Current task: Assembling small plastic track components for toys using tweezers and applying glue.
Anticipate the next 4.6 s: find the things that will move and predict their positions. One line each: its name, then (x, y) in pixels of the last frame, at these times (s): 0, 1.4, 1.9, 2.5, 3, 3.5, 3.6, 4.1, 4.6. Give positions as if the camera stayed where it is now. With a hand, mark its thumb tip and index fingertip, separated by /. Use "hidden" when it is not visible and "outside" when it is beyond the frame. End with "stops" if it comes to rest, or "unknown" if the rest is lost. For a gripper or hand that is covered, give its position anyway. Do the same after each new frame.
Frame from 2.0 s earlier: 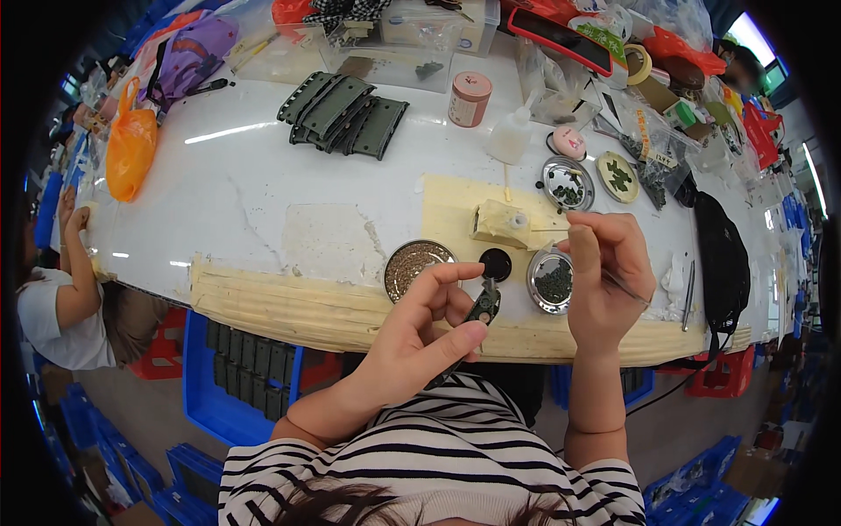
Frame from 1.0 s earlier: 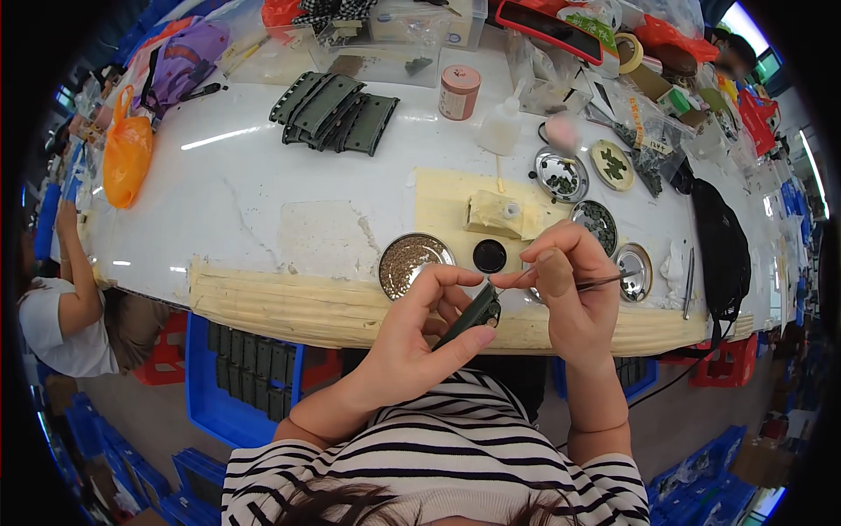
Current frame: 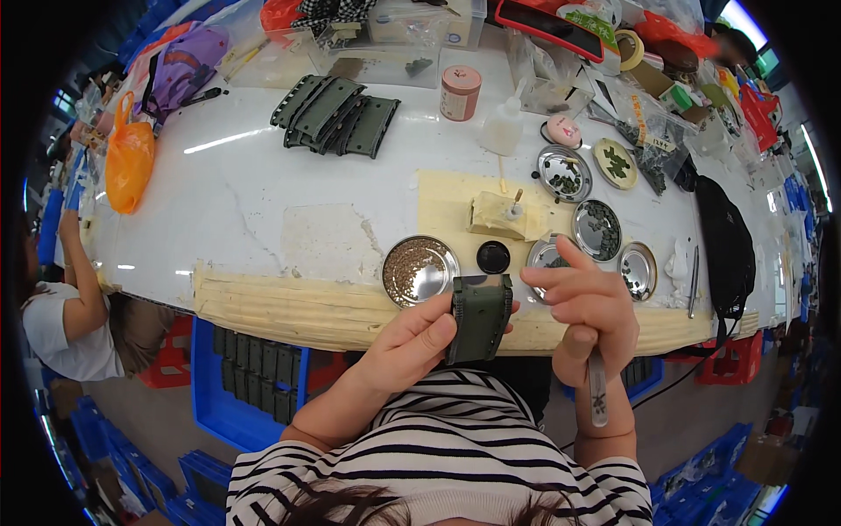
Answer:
dark green toy tank chassis: (478, 318) (491, 316) (496, 321) (492, 330) (485, 336) (465, 328) (459, 324) (431, 317) (406, 303)
metal tweezers: (598, 385) (520, 415) (566, 430) (534, 449) (598, 427) (699, 277) (709, 281) (657, 282) (550, 210)
crumpled white tissue: (677, 267) (523, 336) (536, 350) (530, 359) (596, 350) (690, 278) stops
left hand: (450, 318)/(491, 283) (476, 341)/(497, 303) (471, 340)/(498, 301) (464, 341)/(497, 304) (456, 338)/(499, 309) (427, 315)/(484, 293) (416, 310)/(478, 287) (396, 323)/(445, 277) (370, 307)/(421, 263)
right hand: (567, 311)/(558, 297) (515, 348)/(508, 322) (524, 356)/(535, 342) (524, 370)/(527, 348) (587, 342)/(594, 327) (691, 276)/(707, 269) (699, 275)/(714, 268) (620, 240)/(625, 233) (539, 207)/(529, 192)

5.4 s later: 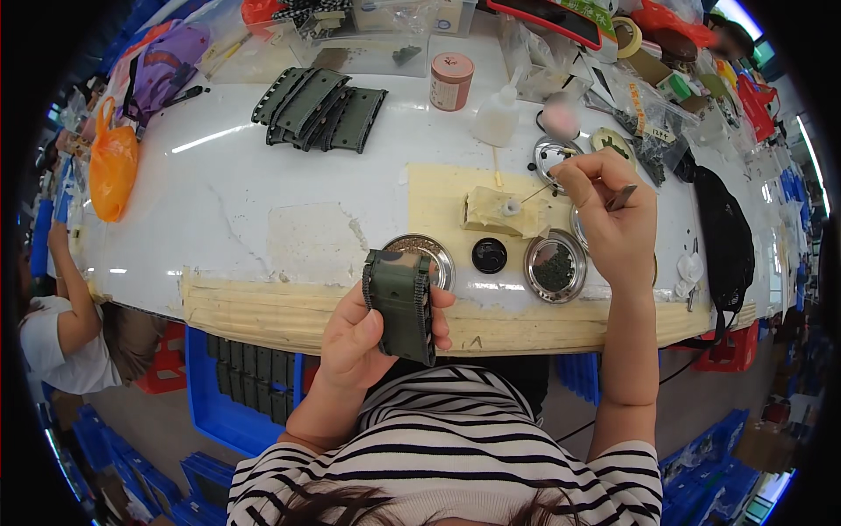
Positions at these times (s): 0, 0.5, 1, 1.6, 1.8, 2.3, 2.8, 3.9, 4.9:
metal tweezers: (620, 199) (637, 194) (547, 232) (542, 238) (547, 229) (550, 229) (575, 214) (624, 199) (549, 228)
thin glue applicator needle: (537, 192) (545, 188) (514, 201) (514, 201) (514, 201) (516, 197) (524, 201) (541, 192) (514, 199)
right hand: (560, 178)/(563, 175) (571, 167)/(569, 171) (526, 203)/(528, 194) (517, 207)/(530, 198) (524, 203)/(531, 197) (527, 199)/(531, 192) (541, 189)/(543, 187) (565, 177)/(563, 172) (527, 201)/(530, 194)

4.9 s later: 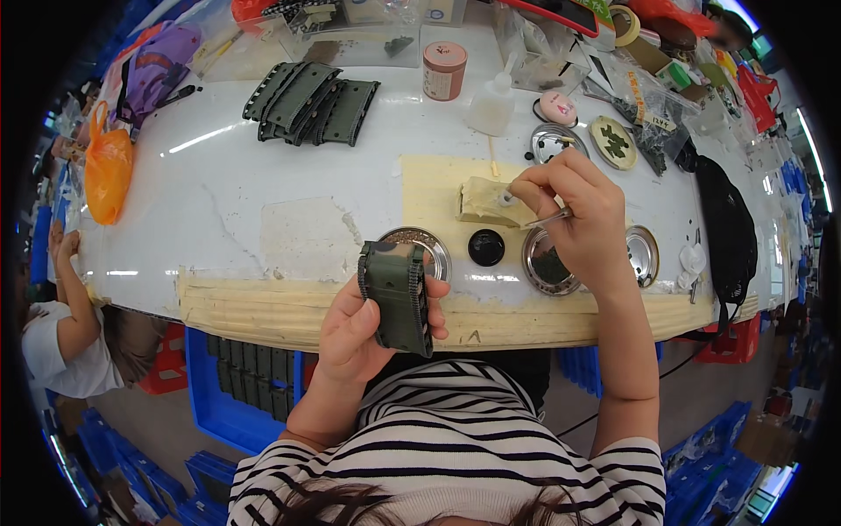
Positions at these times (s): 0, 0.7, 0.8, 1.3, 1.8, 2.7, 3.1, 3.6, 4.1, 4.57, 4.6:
dark green toy tank chassis: (397, 297) (396, 298) (395, 298) (386, 301) (422, 303) (447, 324) (470, 327) (476, 330) (474, 331) (508, 329) (508, 330)
metal tweezers: (548, 218) (608, 193) (614, 191) (608, 192) hidden hidden hidden hidden (699, 253) (604, 445) (585, 448)
crumpled white tissue: (691, 260) (691, 260) (691, 260) (691, 260) (691, 260) (691, 260) (691, 260) (691, 260) (690, 265) (576, 350) (559, 346)
thin glue applicator needle: (511, 189) (530, 190) (532, 188) (532, 185) (521, 188) stops
right hand: (525, 190)/(528, 184) (554, 175)/(550, 170) (554, 170)/(552, 169) (551, 172)/(552, 166) (738, 490)/(679, 498) outside (681, 440)/(632, 436) (705, 285)/(702, 270) (695, 255)/(701, 253) (574, 358)/(589, 342) (554, 361)/(567, 345)

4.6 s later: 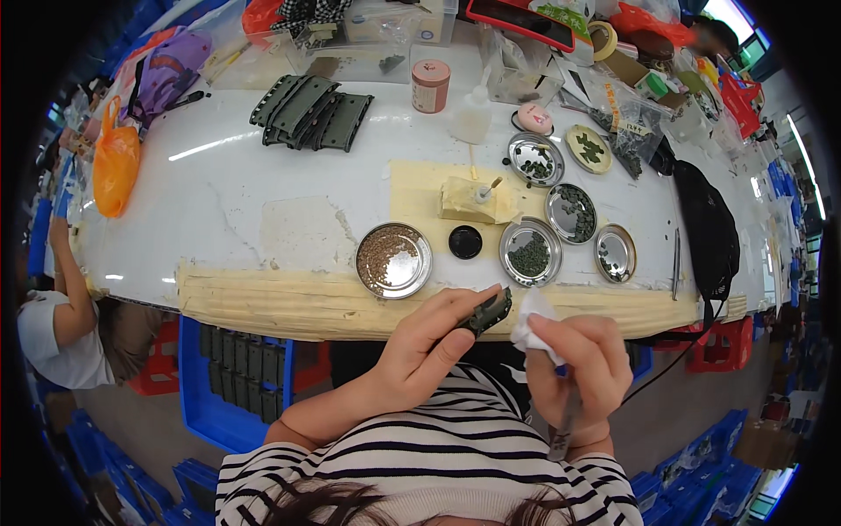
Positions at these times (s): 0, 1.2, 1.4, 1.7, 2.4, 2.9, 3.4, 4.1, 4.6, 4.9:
dark green toy tank chassis: (486, 313) (465, 335) (451, 342) (428, 338) (199, 382) (199, 374) (204, 376) hidden hidden hidden
metal tweezers: (565, 423) (716, 291) (694, 272) (697, 276) (706, 265) (714, 265) (714, 270) (689, 272) (679, 272) (677, 276)
crumpled white tissue: (535, 326) (707, 260) (667, 260) stops
left hand: (474, 337)/(494, 290) (438, 326)/(483, 311) (413, 316)/(468, 315) (449, 397)/(444, 328) (206, 377)/(192, 371) (201, 377)/(185, 369) (209, 370)/(201, 371) (175, 223)/(163, 210) (458, 135)/(452, 94) (477, 133)/(470, 108)
right hand: (530, 341)/(539, 318) (706, 268)/(720, 261) (686, 265)/(694, 256) (688, 268)/(691, 268) (692, 245)/(691, 262) (699, 246)/(702, 256) (702, 249)/(699, 259) (687, 247)/(682, 265) (678, 243)/(673, 266) (676, 246)/(671, 268)

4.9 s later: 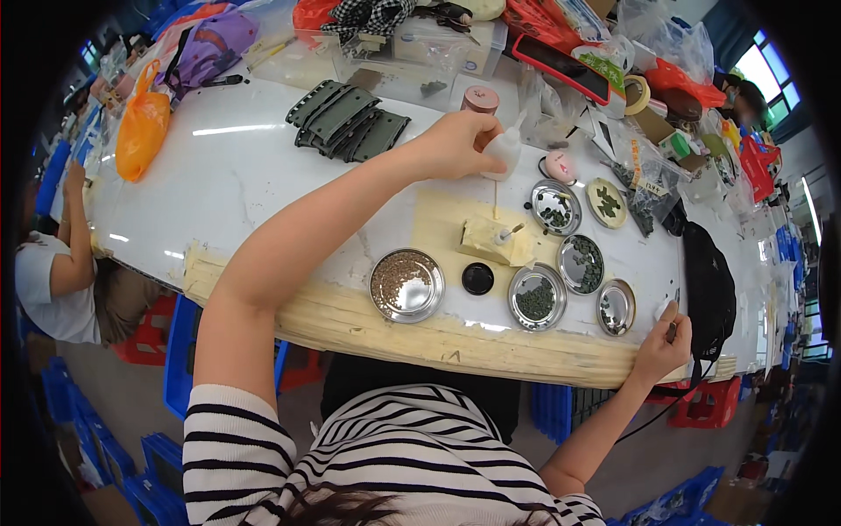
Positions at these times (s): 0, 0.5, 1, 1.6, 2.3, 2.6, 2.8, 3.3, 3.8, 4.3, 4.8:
dark green toy tank chassis: (340, 113) (340, 113) (347, 106) (346, 109) (286, 223) (293, 222) stops
metal tweezers: (671, 331) (675, 330) (675, 334) (673, 334) (746, 271) (750, 215) (742, 199) (742, 192) (767, 209) (745, 244) (738, 199)
translucent glue bottle with nozzle: (502, 153) (482, 142) stops
left hand: (503, 171)/(499, 145) (478, 159)/(477, 134) (353, 129)/(347, 104) (348, 117)/(337, 94) (278, 238)/(264, 230) (257, 256)/(242, 236) (238, 266)/(227, 252) (231, 272)/(225, 260) (235, 270)/(229, 256) stops
right hand: (674, 303)/(667, 323) (674, 303)/(666, 325) (676, 305)/(665, 327) (676, 305)/(665, 325) (735, 256)/(731, 263) (742, 214)/(738, 217) (734, 199)/(730, 194) (732, 189)/(729, 185) (755, 206)/(750, 196) (749, 209)/(739, 196) (727, 202)/(726, 196)

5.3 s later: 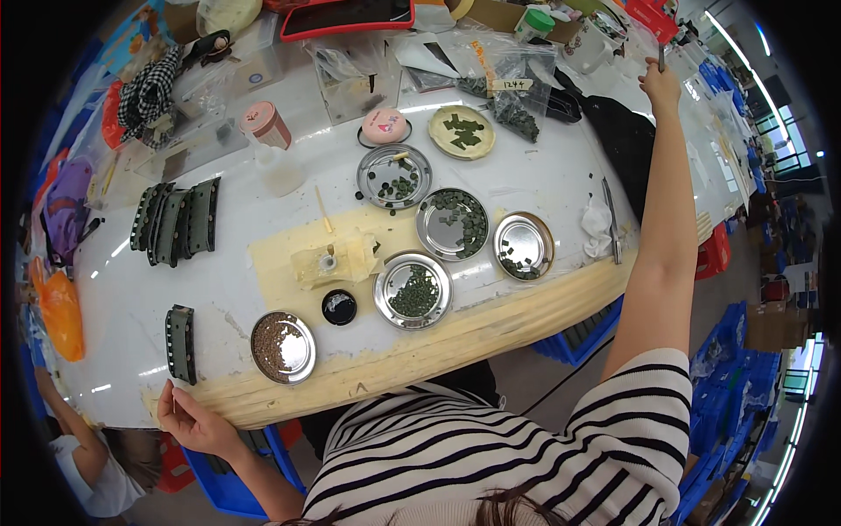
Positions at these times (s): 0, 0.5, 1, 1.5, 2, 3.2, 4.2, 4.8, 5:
metal tweezers: (661, 58) (696, 122) (731, 275) (711, 232) (722, 129) (686, 80) (743, 125) (689, 146) (615, 152)
frosted white plastic bottle: hidden hidden hidden hidden hidden hidden (684, 104) (550, 197) (454, 237)
left hand: (175, 394)/(166, 386) (172, 389)/(160, 377) (159, 342)/(136, 327) (232, 377)/(199, 365) (482, 351)/(543, 333) (488, 351)/(517, 351) (495, 354)/(528, 325) (498, 276)/(480, 207) (428, 285)/(421, 225)
right hand: (651, 62)/(644, 58) (709, 188)/(689, 196) (715, 221)/(694, 232) (697, 186)/(680, 197) (711, 124)/(703, 120) (677, 81)/(675, 76) (736, 100)/(711, 75) (660, 121)/(559, 105) (542, 133)/(438, 140)

